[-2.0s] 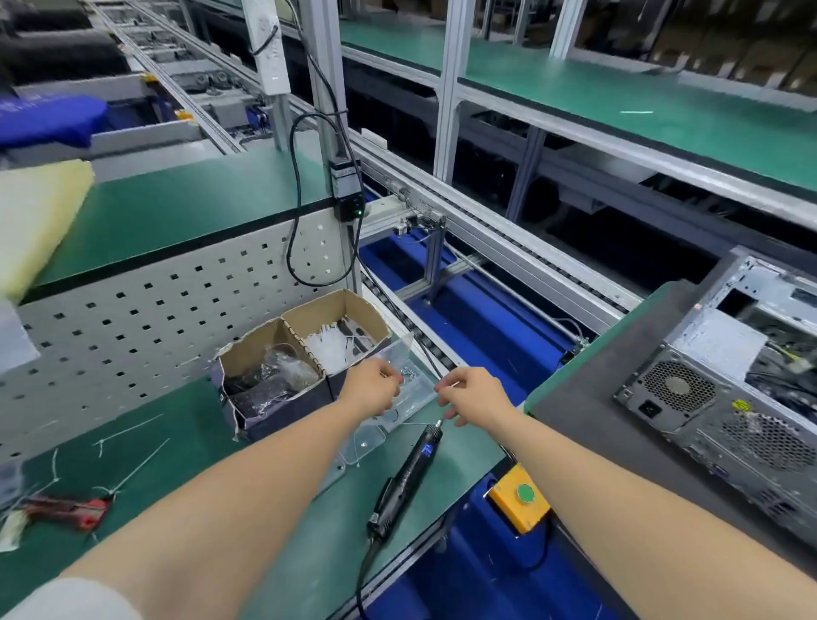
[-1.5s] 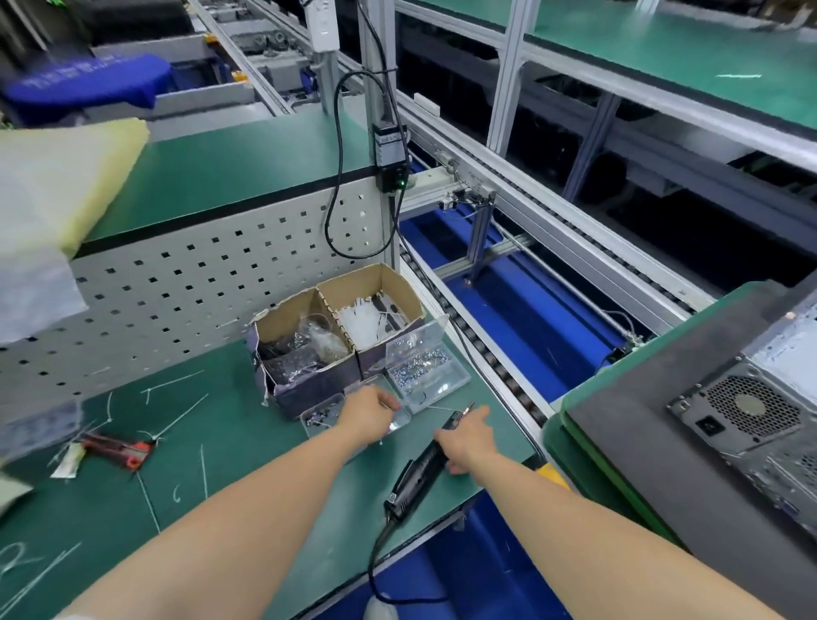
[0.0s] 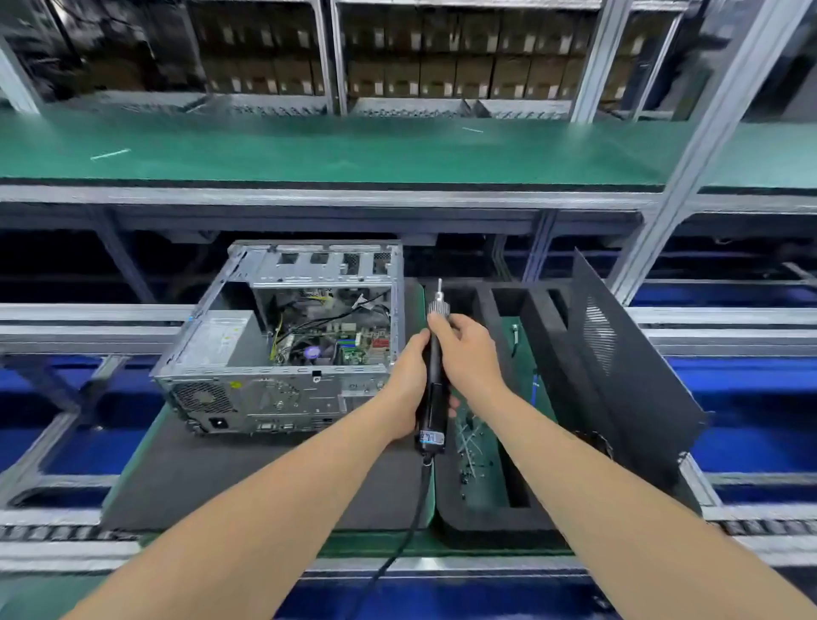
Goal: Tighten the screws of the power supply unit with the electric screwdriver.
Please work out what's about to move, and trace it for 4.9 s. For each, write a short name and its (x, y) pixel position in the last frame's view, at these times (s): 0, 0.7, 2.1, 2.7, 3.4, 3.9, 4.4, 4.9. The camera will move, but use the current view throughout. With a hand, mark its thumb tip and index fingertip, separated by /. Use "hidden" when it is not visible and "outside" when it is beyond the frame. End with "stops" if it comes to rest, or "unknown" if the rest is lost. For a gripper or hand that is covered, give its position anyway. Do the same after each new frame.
black corded electric screwdriver: (435, 377) (530, 402) (507, 332) (375, 323) (187, 405) (174, 449) (194, 446) (191, 454)
left hand: (431, 329)/(461, 364) (453, 393)/(461, 396) (471, 300)/(473, 301) (313, 244)/(330, 258) (193, 316)/(202, 319) (192, 355)/(196, 366) (204, 351)/(212, 357) (208, 351)/(215, 354)
right hand: (432, 313)/(429, 330) (508, 380)/(522, 366) (481, 321)/(487, 302) (343, 308)/(344, 275) (189, 379)/(211, 348) (186, 419)/(196, 396) (200, 416)/(218, 385) (197, 419)/(213, 397)

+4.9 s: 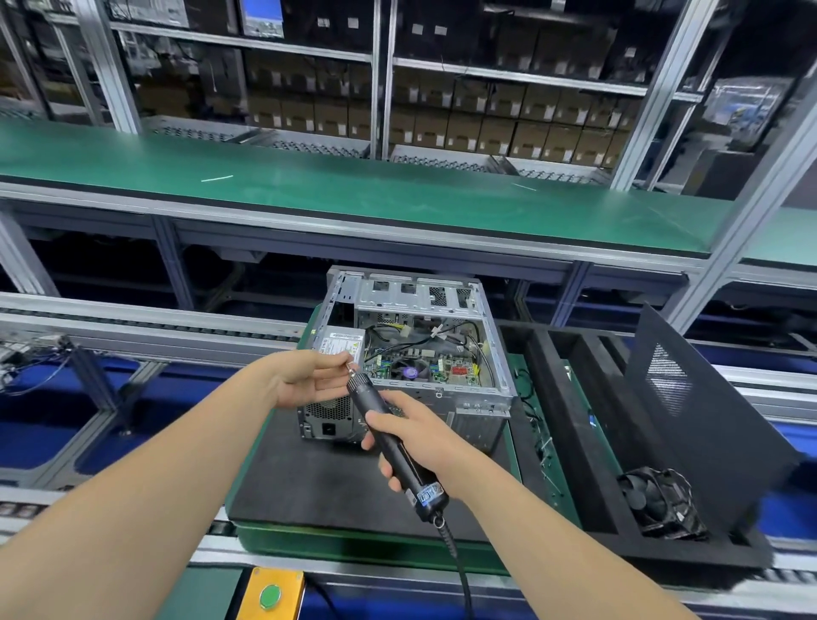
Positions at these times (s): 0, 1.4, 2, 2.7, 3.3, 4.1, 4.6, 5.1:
black corded electric screwdriver: (394, 442) (358, 486) (351, 498) (348, 493) (344, 492) (350, 507) (491, 478) (611, 467)
left hand: (352, 360)/(355, 364) (343, 401)/(350, 401) (353, 412)/(360, 405) (352, 411)/(359, 403) (354, 407)/(358, 412) (373, 418)/(379, 417) (509, 416)/(523, 422) (564, 419)/(581, 414)
right hand: (366, 416)/(367, 400) (333, 452)/(332, 464) (333, 457)/(331, 462) (329, 456)/(329, 456) (328, 451)/(329, 456) (335, 466)/(341, 460) (482, 439)/(487, 439) (598, 436)/(602, 435)

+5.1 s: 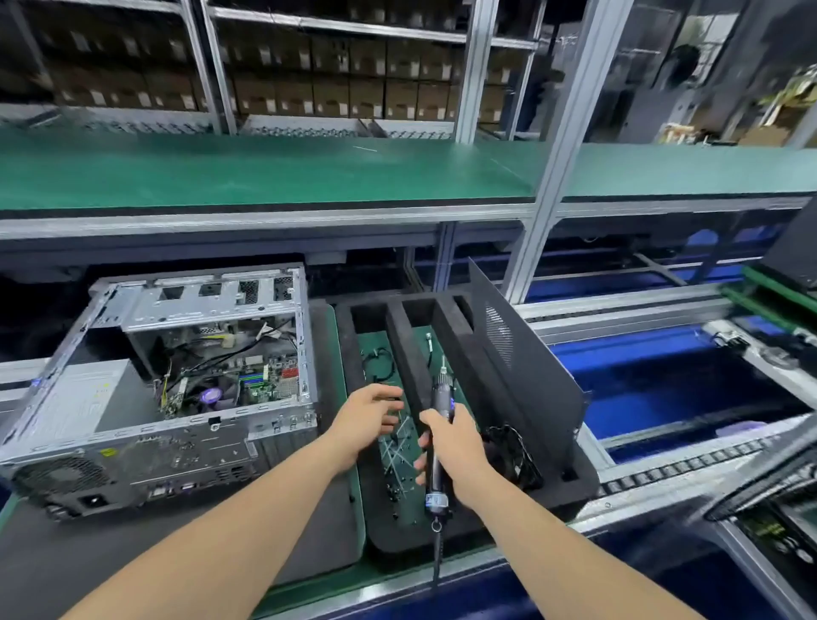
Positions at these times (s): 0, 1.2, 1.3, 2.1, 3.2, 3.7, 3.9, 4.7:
black corded electric screwdriver: (439, 444) (449, 430) (449, 431) (377, 381) (61, 566) (51, 589) outside outside
left hand: (387, 406)/(404, 396) (385, 448)/(397, 437) (388, 441)/(399, 427) (344, 287)/(352, 292) (39, 420)/(38, 423) (38, 438)/(33, 442) (20, 466)/(23, 468) (2, 489)/(29, 482)
right hand: (421, 416)/(432, 410) (435, 426)/(444, 397) (434, 426)/(443, 397) (359, 381)/(362, 335) outside/(68, 469) outside/(52, 511) outside outside

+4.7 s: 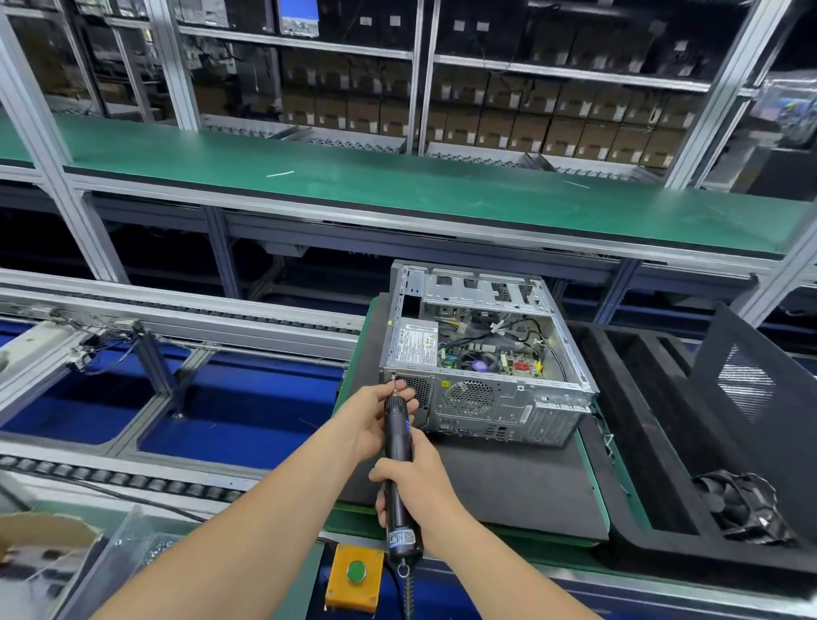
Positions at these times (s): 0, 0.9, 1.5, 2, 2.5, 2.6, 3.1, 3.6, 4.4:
black corded electric screwdriver: (400, 476) (391, 471) (390, 469) (417, 479) (623, 468) (657, 473) (684, 476) (695, 471) (693, 469)
left hand: (400, 388)/(410, 389) (398, 385)/(406, 385) (396, 391)/(410, 391) (428, 392)/(446, 395) (616, 416)/(632, 407) (644, 434)/(662, 426) (620, 453)/(627, 460) (605, 458)/(608, 455) (619, 451)/(627, 446)
right hand: (370, 482)/(380, 440) (357, 490)/(371, 432) (355, 484)/(374, 434) (394, 474)/(407, 430) (605, 453)/(617, 427) (639, 455)/(650, 429) (669, 459)/(686, 434) (677, 459)/(687, 432) (678, 460)/(680, 435)

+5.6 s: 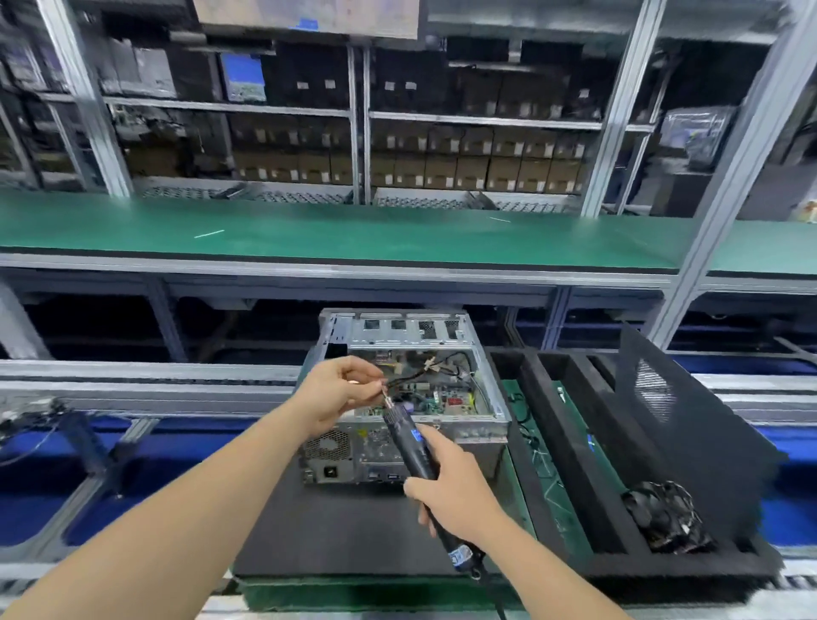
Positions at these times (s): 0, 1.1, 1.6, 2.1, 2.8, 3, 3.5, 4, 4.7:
black corded electric screwdriver: (430, 483) (349, 575) (340, 584) (346, 590) (399, 384) (403, 383) (406, 379) (406, 384) (405, 387)
left hand: (378, 393)/(378, 380) (350, 474)/(353, 476) (349, 496)/(354, 493) (324, 390)/(326, 375) (370, 370)/(350, 376) (379, 388)/(358, 395) (378, 393)/(364, 388) (350, 402)/(340, 402) (359, 379)/(345, 392)
right hand: (405, 485)/(410, 422) (319, 575)/(336, 537) (309, 600)/(326, 538) (319, 611)/(341, 536) (384, 381)/(397, 347) (389, 378)/(399, 352) (395, 373)/(400, 346) (393, 376)/(397, 364) (392, 382)/(399, 376)

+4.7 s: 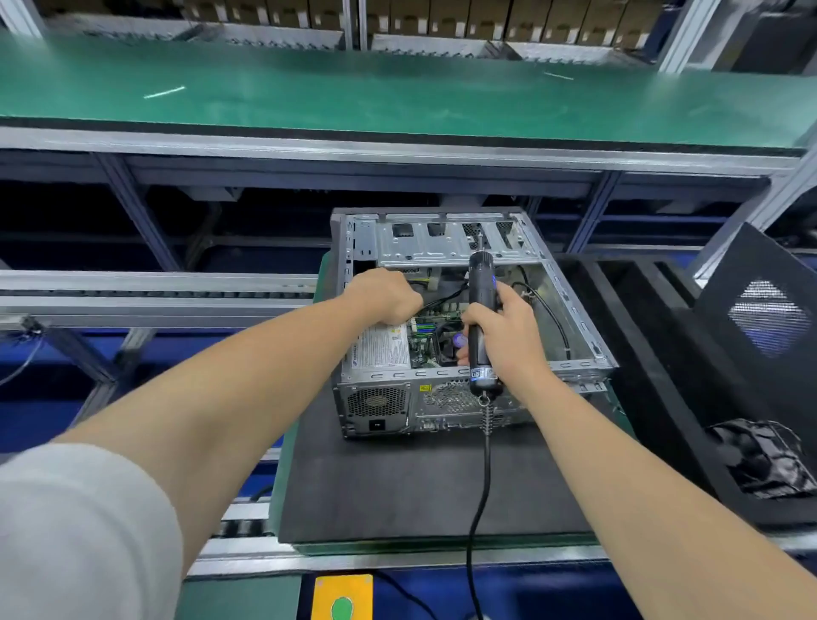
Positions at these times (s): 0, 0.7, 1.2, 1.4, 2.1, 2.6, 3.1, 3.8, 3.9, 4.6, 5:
black corded electric screwdriver: (483, 323) (481, 323) (480, 323) (478, 323) (464, 307) (394, 387) (386, 588) (373, 560) (373, 560) (361, 557) (358, 557)
left hand: (407, 305)/(389, 320) (401, 297)/(388, 317) (422, 297)/(390, 305) (397, 383)/(393, 287) (435, 317)/(425, 309) (313, 337)/(325, 357) (328, 465)/(357, 460) (350, 452)/(359, 443) (349, 451)/(360, 441) (348, 448)/(363, 451) (346, 448)/(363, 451)
right hand: (465, 317)/(471, 308) (461, 313)/(469, 308) (461, 313)/(468, 313) (459, 314)/(467, 310) (444, 295)/(449, 293) (365, 375)/(375, 364) outside/(356, 536) (346, 589)/(358, 511) (346, 588)/(357, 510) (330, 573)/(352, 502) (314, 573)/(352, 501)

